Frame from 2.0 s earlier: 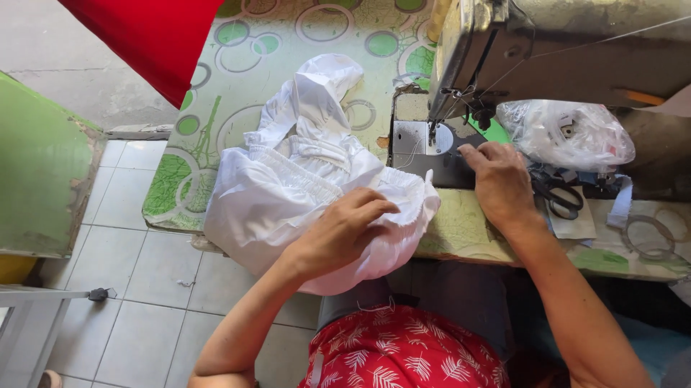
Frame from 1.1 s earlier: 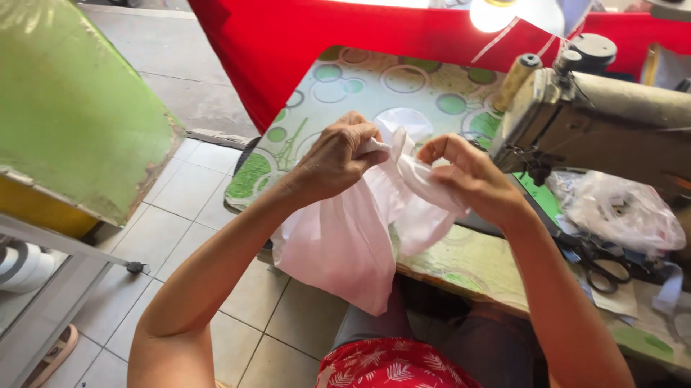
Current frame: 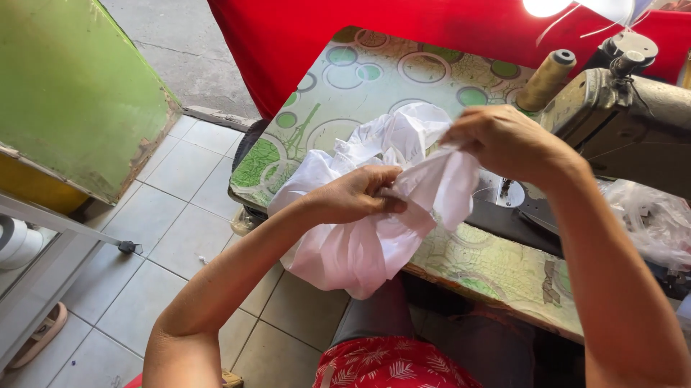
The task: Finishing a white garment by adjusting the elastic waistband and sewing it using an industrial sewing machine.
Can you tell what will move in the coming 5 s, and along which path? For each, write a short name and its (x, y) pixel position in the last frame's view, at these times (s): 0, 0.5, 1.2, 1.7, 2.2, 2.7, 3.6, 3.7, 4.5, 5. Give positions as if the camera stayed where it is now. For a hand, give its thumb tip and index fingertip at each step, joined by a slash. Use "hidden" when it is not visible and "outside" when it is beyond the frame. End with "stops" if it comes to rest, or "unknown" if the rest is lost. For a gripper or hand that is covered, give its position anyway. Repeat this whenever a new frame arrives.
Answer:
white garment with elastic waistband: (373, 205) (363, 190) (357, 195) (359, 198) (360, 196) (362, 194) (376, 183) (378, 181) (372, 181) (372, 183)
left hand: (405, 207)/(404, 200) (389, 212)/(390, 206) (387, 222)/(397, 217) (375, 238)/(393, 237) (390, 238)/(396, 227) (396, 232)/(397, 223) (407, 225)/(406, 214) (409, 223)/(408, 211) (405, 224)/(406, 213) (398, 228)/(400, 216)
right hand: (455, 144)/(443, 143) (416, 215)/(413, 212) (411, 230)/(408, 218) (413, 237)/(410, 221) (414, 241)/(408, 229) (426, 220)/(419, 225) (416, 220)/(413, 207) (412, 232)/(409, 214) (423, 218)/(417, 189) (430, 184)/(426, 155)

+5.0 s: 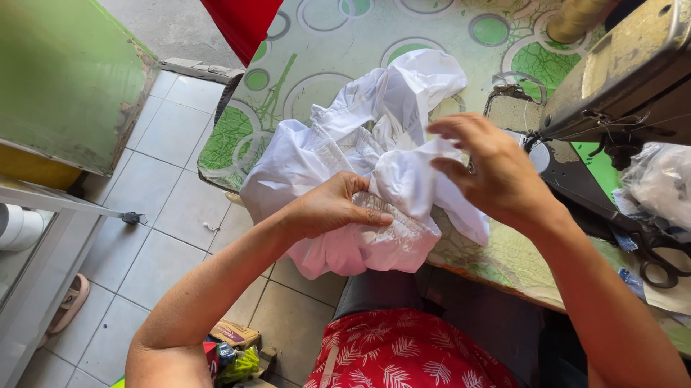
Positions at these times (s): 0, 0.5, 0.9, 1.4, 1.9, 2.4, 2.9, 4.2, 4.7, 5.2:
white garment with elastic waistband: (362, 167) (364, 174) (258, 155) (352, 169) (367, 173) (376, 181) (383, 186) (383, 179) (383, 158) (381, 161)
left hand: (395, 223)/(399, 205) (368, 222)/(378, 205) (209, 98)/(243, 90) (436, 176)/(448, 170) (463, 181)/(483, 181) (481, 198)/(503, 184) (480, 192)/(486, 178) (488, 165)/(486, 162) (506, 157)/(517, 144) (483, 190)/(485, 182)
right hand: (435, 166)/(429, 129) (435, 182)/(416, 155) (336, 200)/(334, 201) (530, 239)/(538, 212) (512, 238)/(505, 220) (570, 252)/(592, 223) (492, 220)/(493, 201) (494, 214)/(490, 197) (489, 212)/(488, 205) (492, 218)/(489, 202)

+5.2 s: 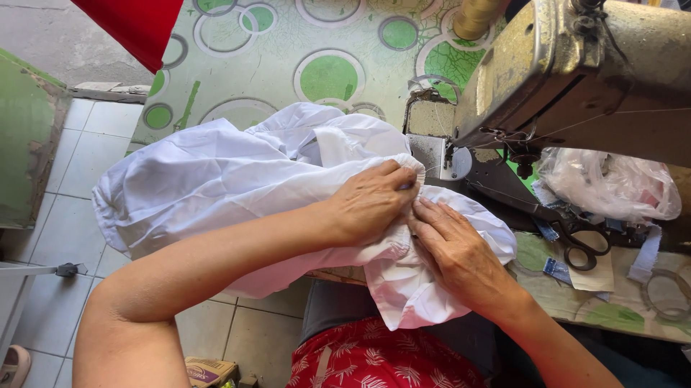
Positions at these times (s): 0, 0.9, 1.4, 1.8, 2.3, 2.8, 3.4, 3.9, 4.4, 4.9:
white garment with elastic waistband: (297, 196) (315, 190) (327, 177) (322, 174) (320, 173) (317, 173) (318, 175) (327, 179) (332, 184) (327, 180)
left hand: (406, 207)/(407, 199) (430, 209)/(447, 174) (437, 194)/(454, 162) (437, 193)/(451, 161) (435, 193)/(450, 161) (447, 187)/(449, 183) (451, 222)/(437, 197) (432, 198)/(436, 190) (435, 201)/(452, 190) (450, 192)/(450, 192)
right hand: (413, 241)/(409, 224) (445, 212)/(445, 185) (456, 200)/(452, 172) (456, 196)/(449, 169) (456, 196)/(448, 169) (458, 198)/(450, 179) (480, 194)/(461, 185) (462, 197)/(458, 190) (459, 195)/(454, 187) (463, 197)/(456, 197)

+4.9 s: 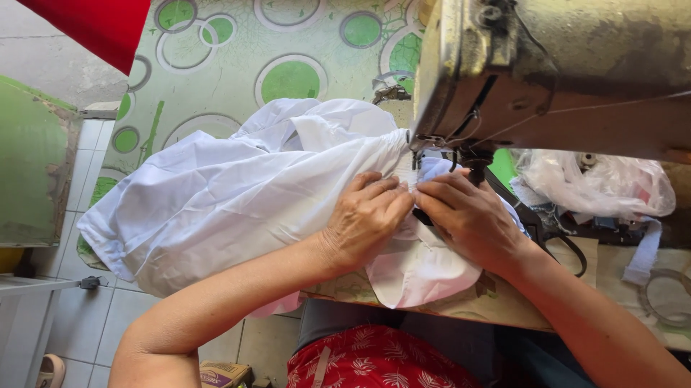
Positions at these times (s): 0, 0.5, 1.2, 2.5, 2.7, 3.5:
white garment with elastic waistband: (279, 196) (269, 192) (268, 188) (274, 188) (274, 189) (268, 184)
left hand: (409, 200)/(409, 200) (404, 228)/(411, 202) (403, 216)/(409, 194) (406, 204)/(409, 185) (402, 202)/(405, 189) (403, 183)/(408, 176)
right hand: (424, 204)/(418, 205) (421, 205)/(406, 191) (424, 201)/(409, 183) (448, 203)/(419, 188) (451, 209)/(421, 193) (442, 198)/(416, 178)

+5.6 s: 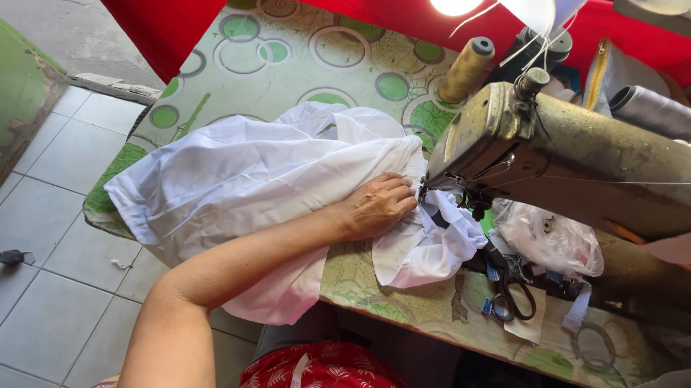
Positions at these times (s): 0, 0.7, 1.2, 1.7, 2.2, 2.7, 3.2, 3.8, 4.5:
white garment with elastic waistband: (297, 196) (256, 226) (247, 230) (244, 225) (236, 225) (239, 222) (245, 222) (248, 219) (245, 224)
black scissors: (502, 269) (502, 269) (502, 269) (467, 236) (422, 313) (420, 314) (460, 291) (455, 314) (443, 286)
left hand: (412, 208)/(410, 204) (354, 300)/(345, 287) (356, 269)/(361, 275) (355, 270)/(361, 265) (372, 266)/(370, 267) (372, 260)/(373, 260) (359, 256)/(368, 243) (323, 271)/(325, 276) (329, 266)/(323, 268)

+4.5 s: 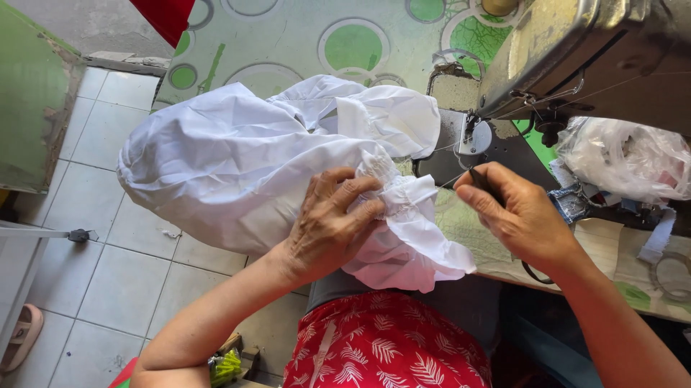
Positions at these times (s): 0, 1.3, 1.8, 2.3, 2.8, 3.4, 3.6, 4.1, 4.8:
white garment with elastic waistband: (289, 172) (288, 176) (281, 178) (280, 174) (278, 177) (272, 179) (269, 181) (277, 176) (301, 178)
black scissors: (510, 221) (492, 248) (516, 236) (469, 257) (467, 259) (460, 257) (503, 232) (592, 227) (583, 203)
left hand: (382, 209)/(376, 212) (447, 190)/(444, 195) (412, 176)/(410, 180) (382, 208)/(373, 198) (373, 219)/(368, 217) (374, 237)/(374, 237) (375, 297)/(362, 283) (361, 208)/(374, 205) (431, 187)/(453, 145)
right hand: (461, 192)/(457, 194) (448, 216)/(452, 235) (462, 212)/(453, 215) (406, 245)/(399, 235) (410, 236)/(404, 231) (387, 226)/(384, 219) (447, 198)/(446, 182) (523, 183)/(519, 161) (446, 196)/(442, 191)

